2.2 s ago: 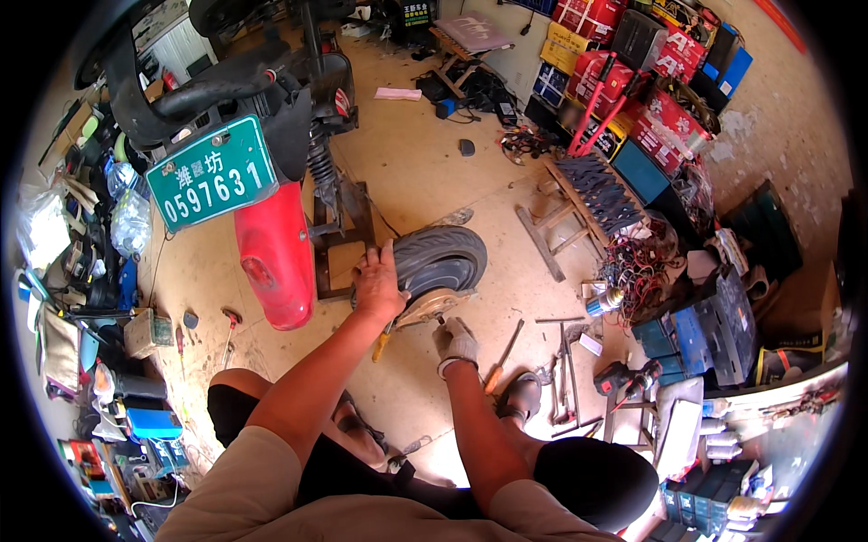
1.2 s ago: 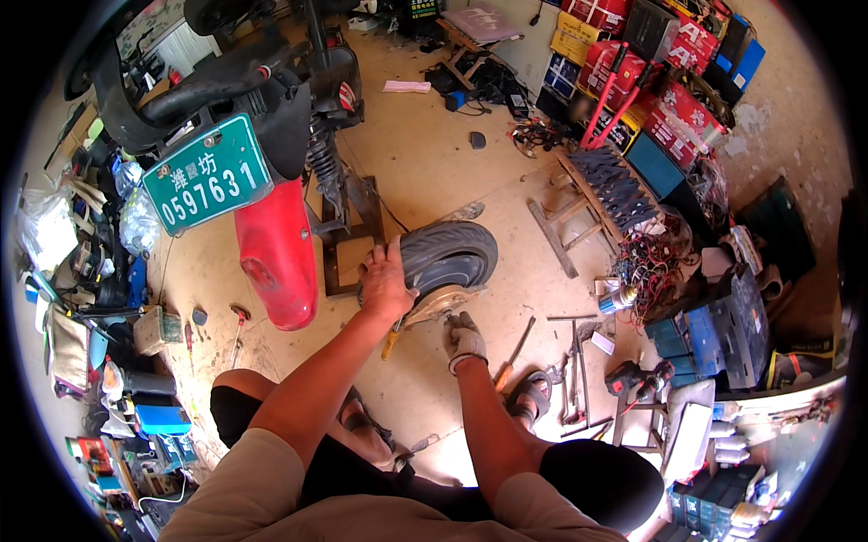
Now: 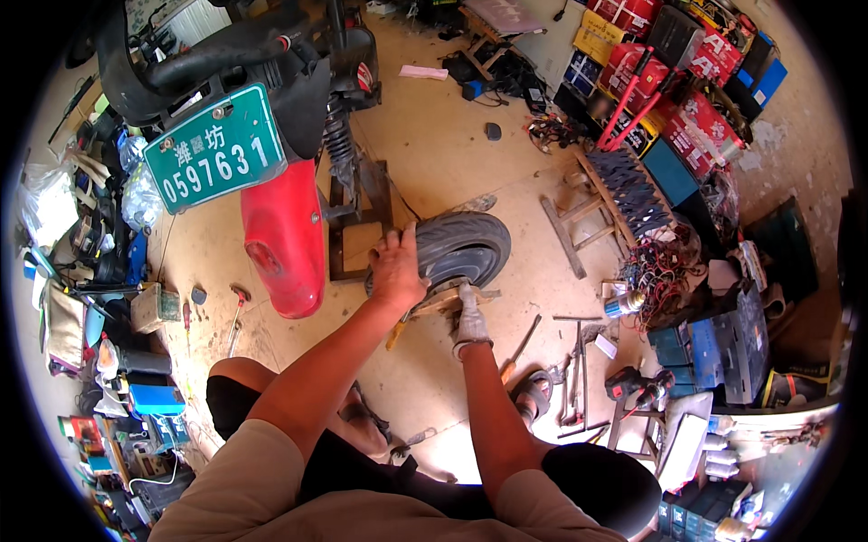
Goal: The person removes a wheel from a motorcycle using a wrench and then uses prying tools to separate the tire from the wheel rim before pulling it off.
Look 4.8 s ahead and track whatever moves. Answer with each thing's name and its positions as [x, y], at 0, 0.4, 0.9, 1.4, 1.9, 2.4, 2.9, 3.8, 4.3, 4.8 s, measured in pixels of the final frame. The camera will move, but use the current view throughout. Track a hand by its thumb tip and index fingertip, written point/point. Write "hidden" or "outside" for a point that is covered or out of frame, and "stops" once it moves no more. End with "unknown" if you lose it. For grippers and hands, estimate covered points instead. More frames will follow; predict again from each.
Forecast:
motorcycle wheel with black tire: [450, 255] [450, 255] [451, 253] [453, 257] [452, 259] [451, 262] [441, 260] [430, 256] [425, 253] [451, 262]
brass-colored drum brake plate: [445, 299] [450, 298] [448, 297] [451, 304] [466, 346] [605, 330] [552, 490] [578, 491] [578, 486] hidden
left hand: [425, 281]/[408, 224] [428, 279]/[411, 222] [427, 277]/[410, 220] [426, 281]/[411, 223] [427, 277]/[412, 218] [419, 270]/[409, 209] [401, 263]/[400, 210] [394, 255]/[393, 205] [395, 252]/[389, 205] [420, 270]/[407, 214]
right hand: [468, 283]/[454, 299] [491, 285]/[468, 292] [471, 274]/[463, 283] [473, 279]/[462, 288] [481, 319]/[471, 331] [592, 316]/[591, 321] [553, 474]/[547, 484] [589, 470]/[590, 484] [596, 498]/[592, 495] [541, 402]/[549, 397]

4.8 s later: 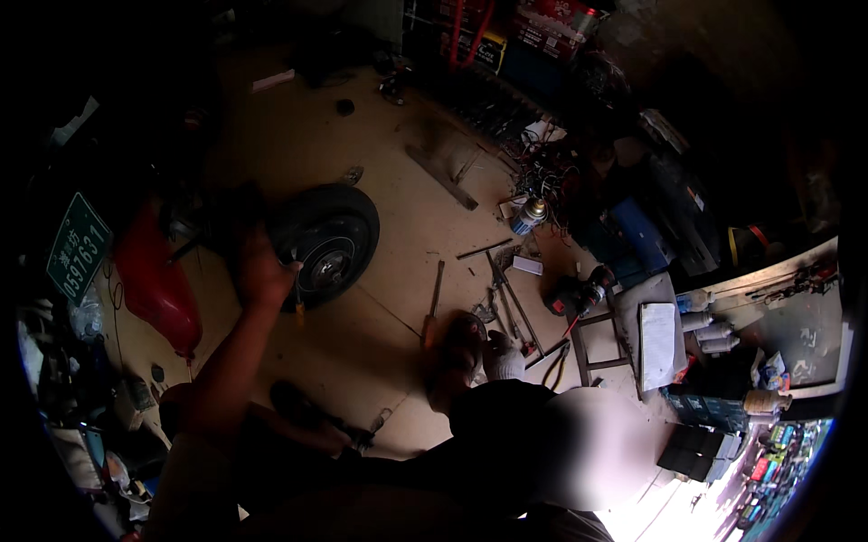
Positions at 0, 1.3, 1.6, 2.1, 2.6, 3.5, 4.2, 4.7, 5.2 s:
yellow-handled tire lever: [298, 298] [298, 298] [298, 298] [298, 298] [298, 298] [298, 298] [387, 306] [367, 256] [295, 313]
orange-handled tire lever: [434, 305] [369, 242] [264, 310] [284, 300] [308, 291] [306, 287] [200, 345] [183, 417] [183, 417]
left hand: [296, 266]/[262, 222] [306, 276]/[284, 246] [311, 277]/[291, 251] [307, 264]/[288, 227] [308, 262]/[283, 209] [292, 257]/[258, 222] [294, 275]/[258, 239] [288, 275]/[256, 238] [282, 271]/[257, 238]
right hand: [485, 344]/[493, 337] [435, 267]/[436, 238] [340, 300]/[350, 278] [346, 309]/[366, 306] [347, 310]/[365, 309] [331, 344]/[347, 332] [406, 313]/[408, 311] [404, 240]/[402, 231] [349, 282]/[355, 273]

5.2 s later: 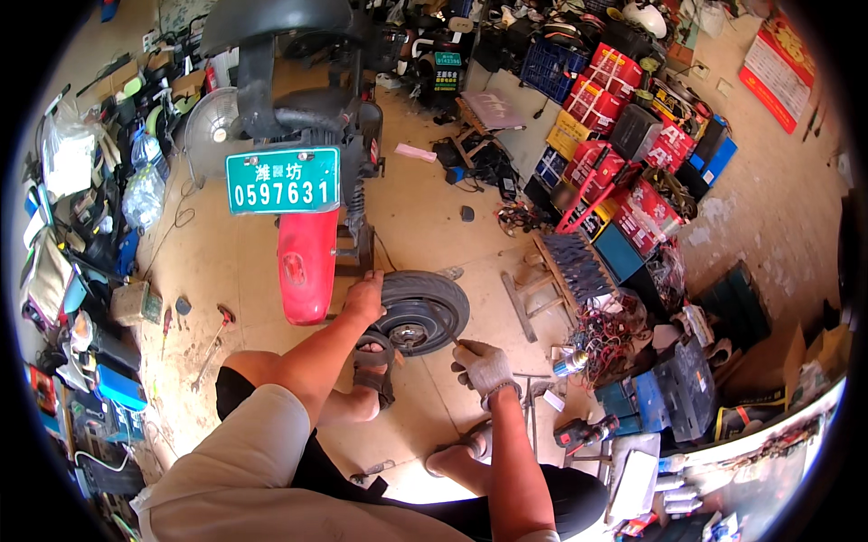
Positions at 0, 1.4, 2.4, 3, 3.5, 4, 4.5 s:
yellow-handled tire lever: [462, 347] [450, 313] [414, 343] [435, 329] [412, 333] [409, 336] [399, 328]
left hand: [382, 313]/[379, 277] [406, 318]/[401, 286] [415, 314]/[408, 267] [420, 301]/[403, 259] [413, 306]/[399, 263] [411, 309]/[401, 262] [405, 303]/[395, 255]
right hand: [457, 349]/[456, 346] [464, 328]/[456, 319] [395, 359]/[407, 373] [423, 347]/[440, 358] [403, 351]/[412, 358] [401, 357]/[414, 363] [394, 368]/[400, 365]

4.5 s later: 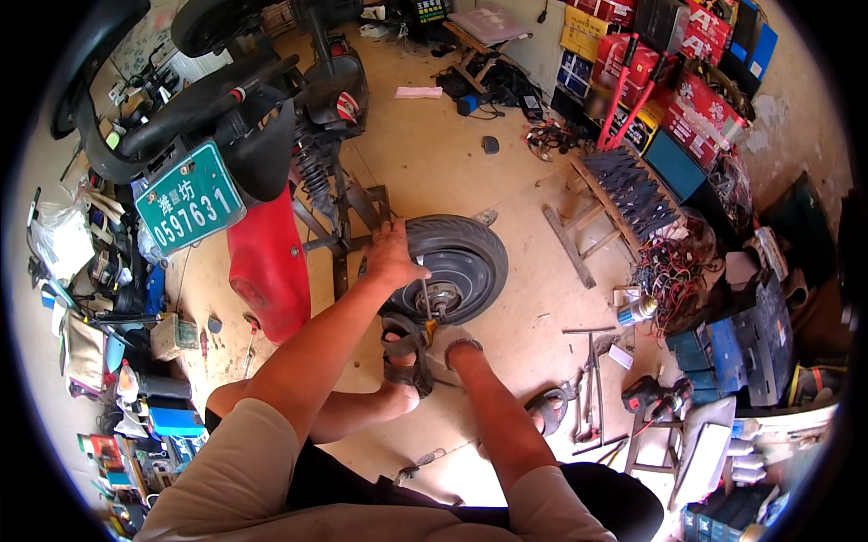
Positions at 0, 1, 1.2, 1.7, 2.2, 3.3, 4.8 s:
yellow-handled tire lever: [427, 302] [412, 285] [412, 286] [415, 286] [414, 292] [408, 295] hidden
orange-handled tire lever: [448, 383] [448, 383] [459, 388] [525, 372] [526, 398] [512, 285] [476, 253]
left hand: [424, 276]/[400, 220] [419, 261]/[407, 211] [419, 264]/[404, 213] [425, 270]/[417, 213] stops
right hand: [430, 348]/[438, 342] [415, 315]/[409, 320] [461, 390]/[477, 389] [531, 366]/[542, 354] [541, 401]/[556, 396] [556, 301]/[541, 292] [515, 254]/[526, 261]

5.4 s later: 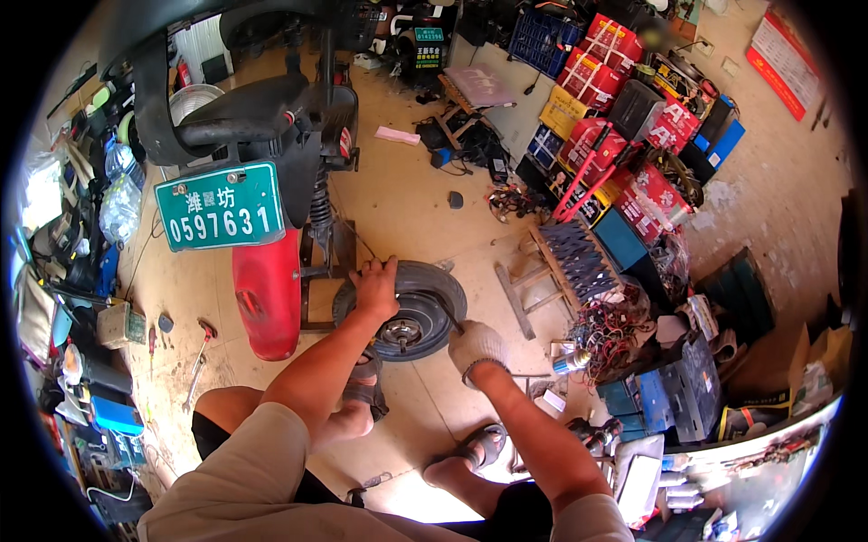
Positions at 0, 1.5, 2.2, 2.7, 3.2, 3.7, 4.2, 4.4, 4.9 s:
orange-handled tire lever: [449, 314] [472, 336] [467, 315] [425, 345] [455, 359] [472, 349] [475, 345] [470, 344] [466, 329]
right hand: [453, 331]/[460, 334] [489, 359]/[487, 346] [490, 326]/[485, 322] [407, 363]/[414, 360] [464, 385]/[466, 371] [486, 362]/[477, 353] [494, 360]/[483, 354] [488, 358]/[479, 353] [488, 338]/[480, 339]

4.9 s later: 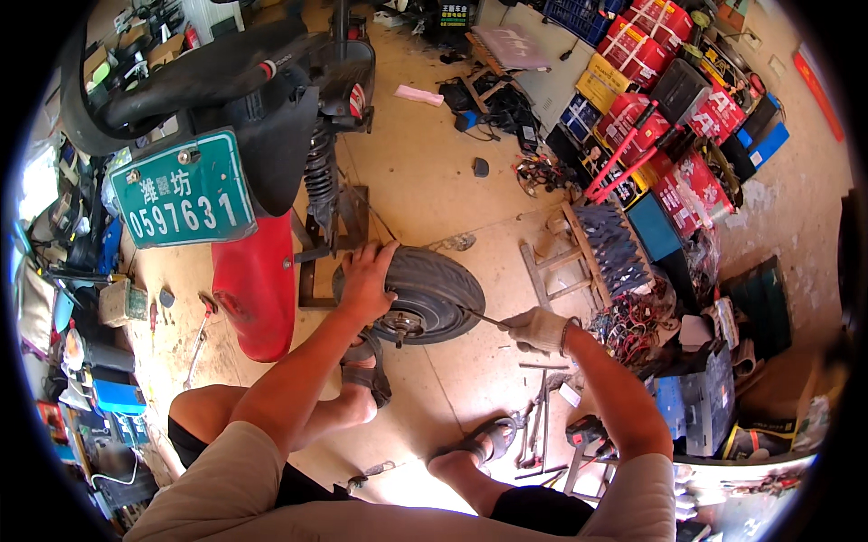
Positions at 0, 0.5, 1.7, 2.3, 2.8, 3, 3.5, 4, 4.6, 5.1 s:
motorcycle wheel with black tire: [414, 294] [423, 296] [425, 313] [420, 322] [424, 325] [419, 325] [420, 329] [412, 311] stops
yellow-handled tire lever: hidden hidden [402, 378] [402, 378] [402, 378] [402, 378] [402, 378] [402, 378] [402, 378] [432, 392]
orange-handled tire lever: [487, 318] [451, 331] [564, 362] [509, 382] [492, 384] [475, 376] [448, 353] [437, 347] [400, 342] [416, 372]
left hand: [393, 294]/[395, 242] [401, 295]/[403, 244] [389, 324]/[381, 270] [411, 331]/[413, 271] [417, 325]/[416, 275] [413, 326]/[414, 277] [418, 329]/[412, 297] [409, 302]/[404, 264] [420, 291]/[405, 260] [425, 286]/[410, 254]
right hand: [511, 331]/[502, 330] [437, 343]/[431, 343] [542, 371]/[536, 385] [514, 420]/[518, 399] [504, 419]/[506, 392] [494, 411]/[490, 383] [467, 375]/[465, 365] [439, 364]/[449, 360] [379, 354]/[378, 357] [387, 377]/[380, 383]

